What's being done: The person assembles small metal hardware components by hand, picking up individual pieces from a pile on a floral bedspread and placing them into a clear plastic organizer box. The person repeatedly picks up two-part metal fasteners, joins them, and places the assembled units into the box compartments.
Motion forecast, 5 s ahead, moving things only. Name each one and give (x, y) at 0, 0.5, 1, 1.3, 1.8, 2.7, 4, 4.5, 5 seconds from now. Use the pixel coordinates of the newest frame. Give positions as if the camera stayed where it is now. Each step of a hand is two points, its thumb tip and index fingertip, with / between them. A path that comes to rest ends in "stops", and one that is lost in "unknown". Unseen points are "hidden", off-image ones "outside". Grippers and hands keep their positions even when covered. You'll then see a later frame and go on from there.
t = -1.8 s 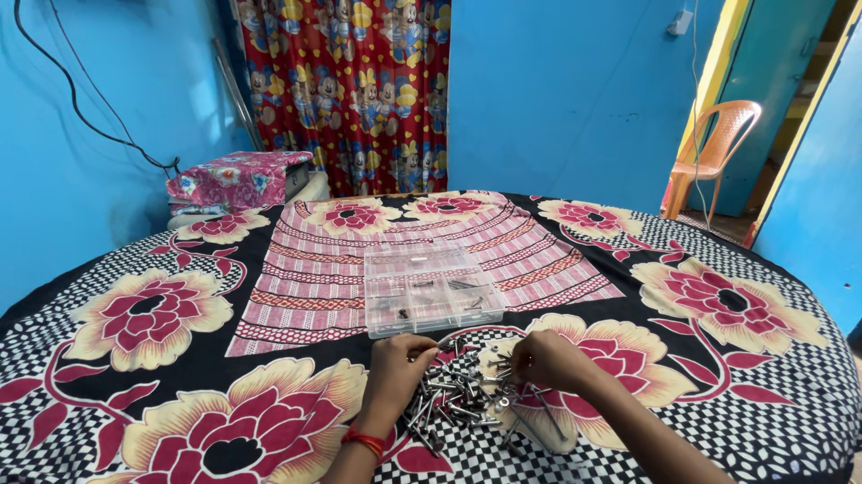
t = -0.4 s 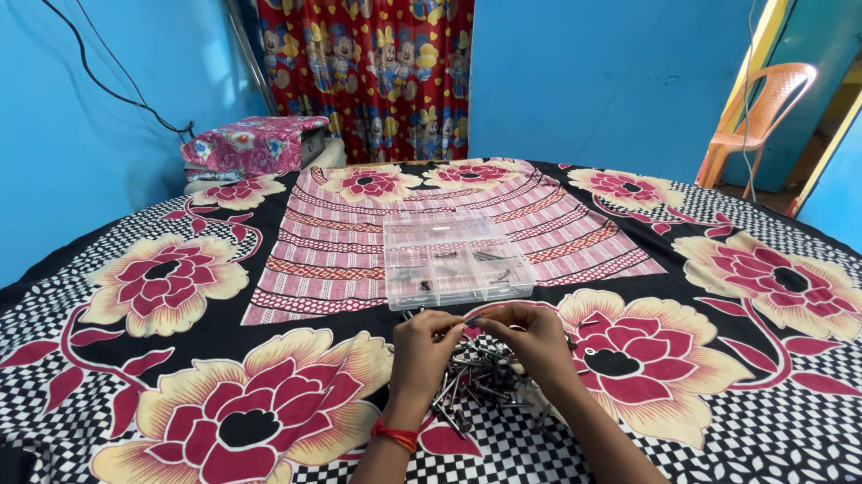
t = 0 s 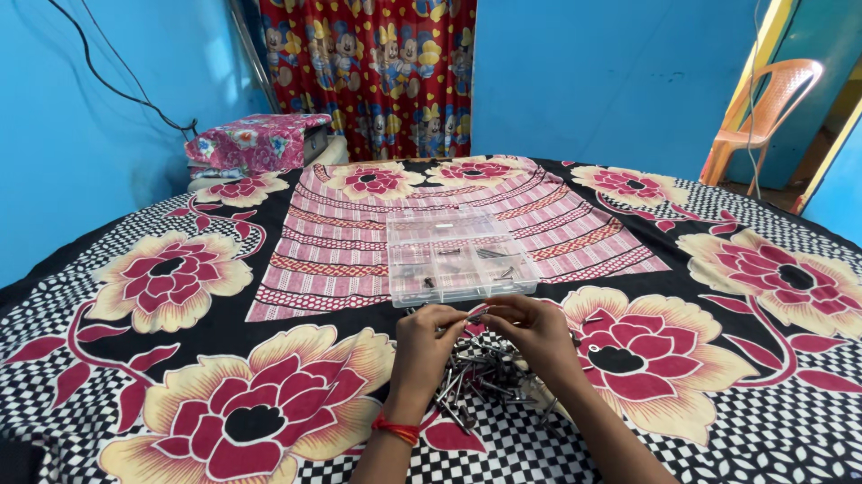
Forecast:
small metal nut: (477, 319) (477, 320) (503, 296) (518, 282) hidden hidden hidden hidden hidden
left hand: (464, 321)/(466, 311) (463, 321)/(463, 308) (467, 323)/(469, 306) (454, 315)/(451, 301) (450, 314)/(451, 299) (456, 315)/(456, 302) (465, 323)/(464, 311) (463, 320)/(462, 309) (458, 318)/(458, 307)
right hand: (488, 319)/(486, 304) (491, 327)/(484, 315) (486, 325)/(476, 305) (525, 290)/(521, 281) (536, 323)/(529, 315) (495, 313)/(488, 301) (494, 309)/(487, 315) (518, 283)/(490, 307) (526, 281)/(493, 305)

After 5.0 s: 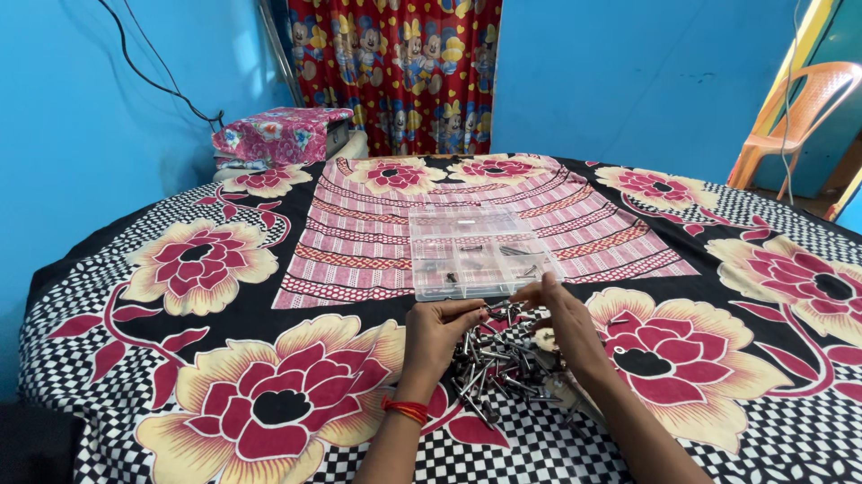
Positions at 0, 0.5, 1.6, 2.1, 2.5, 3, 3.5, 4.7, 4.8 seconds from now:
right hand: (553, 278)/(516, 301) (539, 281)/(512, 298) (550, 281)/(519, 290) (535, 286)/(516, 293) (539, 284)/(513, 302) (508, 310)/(504, 302) stops

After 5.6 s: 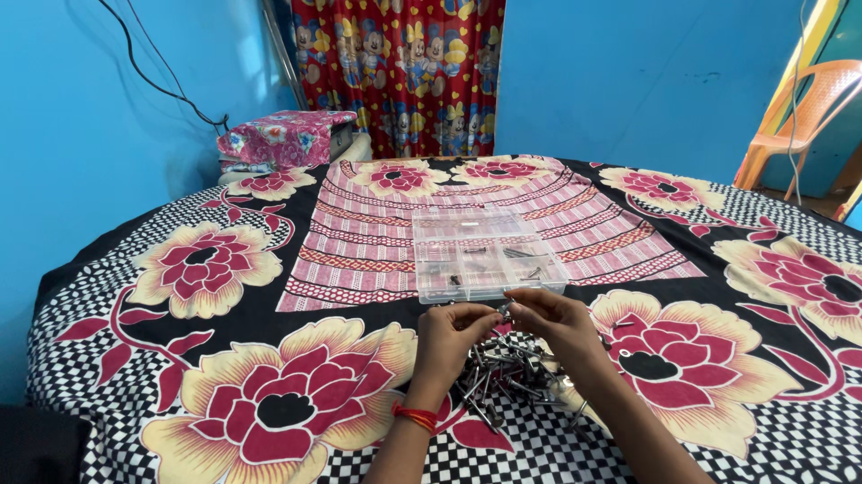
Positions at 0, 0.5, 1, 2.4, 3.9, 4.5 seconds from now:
left hand: (497, 317)/(495, 313) (507, 326)/(504, 315) (507, 327)/(505, 318) (491, 313)/(493, 304) (491, 307)/(487, 293) (487, 306)/(489, 300)
right hand: (516, 309)/(507, 298) (510, 322)/(507, 300) (504, 323)/(505, 308) (518, 304)/(505, 303) (505, 324)/(497, 312) (503, 324)/(499, 309)

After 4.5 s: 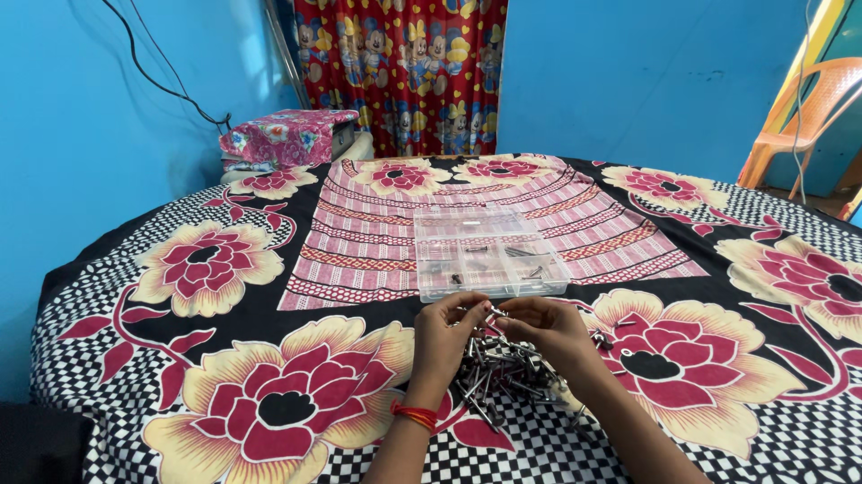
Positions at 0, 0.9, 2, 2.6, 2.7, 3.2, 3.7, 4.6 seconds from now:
left hand: (487, 305)/(489, 299) (482, 310)/(486, 298) (483, 315)/(488, 304) (485, 307)/(487, 299) (482, 306)/(486, 301) (483, 310)/(487, 298) (506, 324)/(500, 312) (478, 280)/(473, 305)
right hand: (503, 324)/(499, 308) (528, 316)/(511, 306) (510, 314)/(504, 301) (510, 315)/(503, 305) (511, 316)/(504, 304) (510, 316)/(504, 304) (503, 319)/(501, 305) (494, 313)/(492, 299)

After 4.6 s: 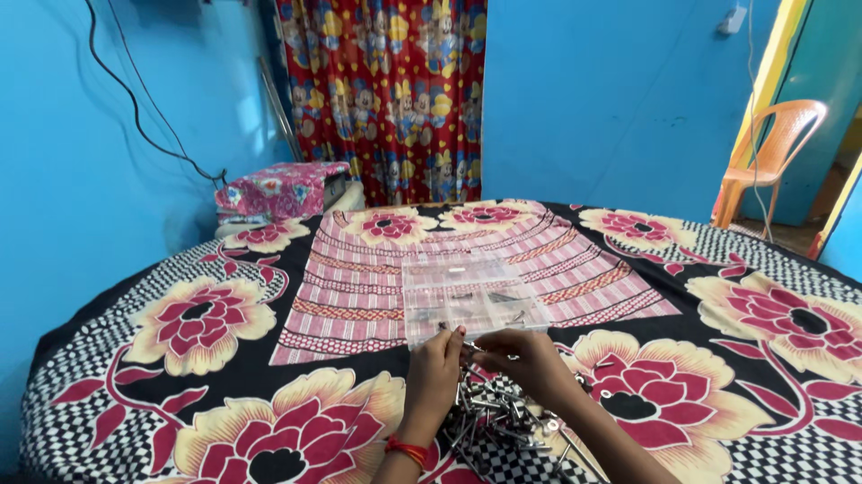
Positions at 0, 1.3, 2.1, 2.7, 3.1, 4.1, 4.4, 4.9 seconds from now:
silver metal bolt: (470, 346) (438, 294) (425, 305) stops
small silver nut: (474, 347) (441, 297) (428, 305) stops
left hand: (462, 327)/(459, 351) (407, 282)/(407, 288) (406, 298)/(399, 342) (400, 312)/(406, 324) (426, 316)/(423, 313) (474, 351)/(476, 353) (481, 358)/(480, 353) (484, 365)/(486, 358)
right hand: (478, 358)/(477, 345) (445, 303)/(448, 299) (460, 347)/(457, 341) (484, 363)/(487, 360) (480, 354)/(481, 351) (487, 362)/(480, 355) (494, 357)/(488, 346) (492, 359)/(501, 342)

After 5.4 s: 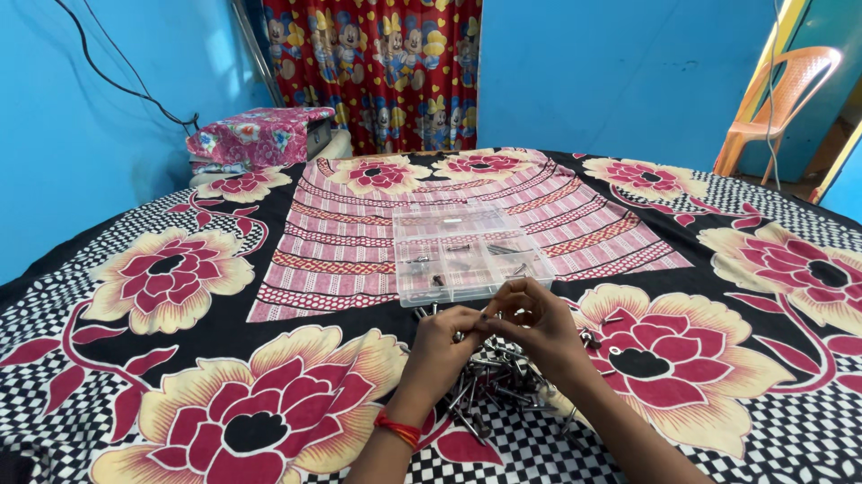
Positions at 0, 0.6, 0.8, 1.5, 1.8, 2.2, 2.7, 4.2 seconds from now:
small dark screw: (481, 319) (483, 310) (481, 308) (482, 312) (481, 313) (479, 315) (482, 307) (506, 267)
left hand: (489, 332)/(494, 320) (478, 311)/(477, 304) (474, 308)/(475, 304) (477, 317)/(475, 308) (479, 318)/(477, 310) (473, 316)/(476, 307) (456, 301)/(456, 292) (428, 285)/(403, 267)
right hand: (487, 324)/(496, 301) (494, 312)/(487, 308) (493, 315)/(485, 308) (489, 319)/(480, 307) (491, 320)/(482, 305) (485, 321)/(482, 314) (486, 313)/(488, 307) (508, 265)/(506, 263)

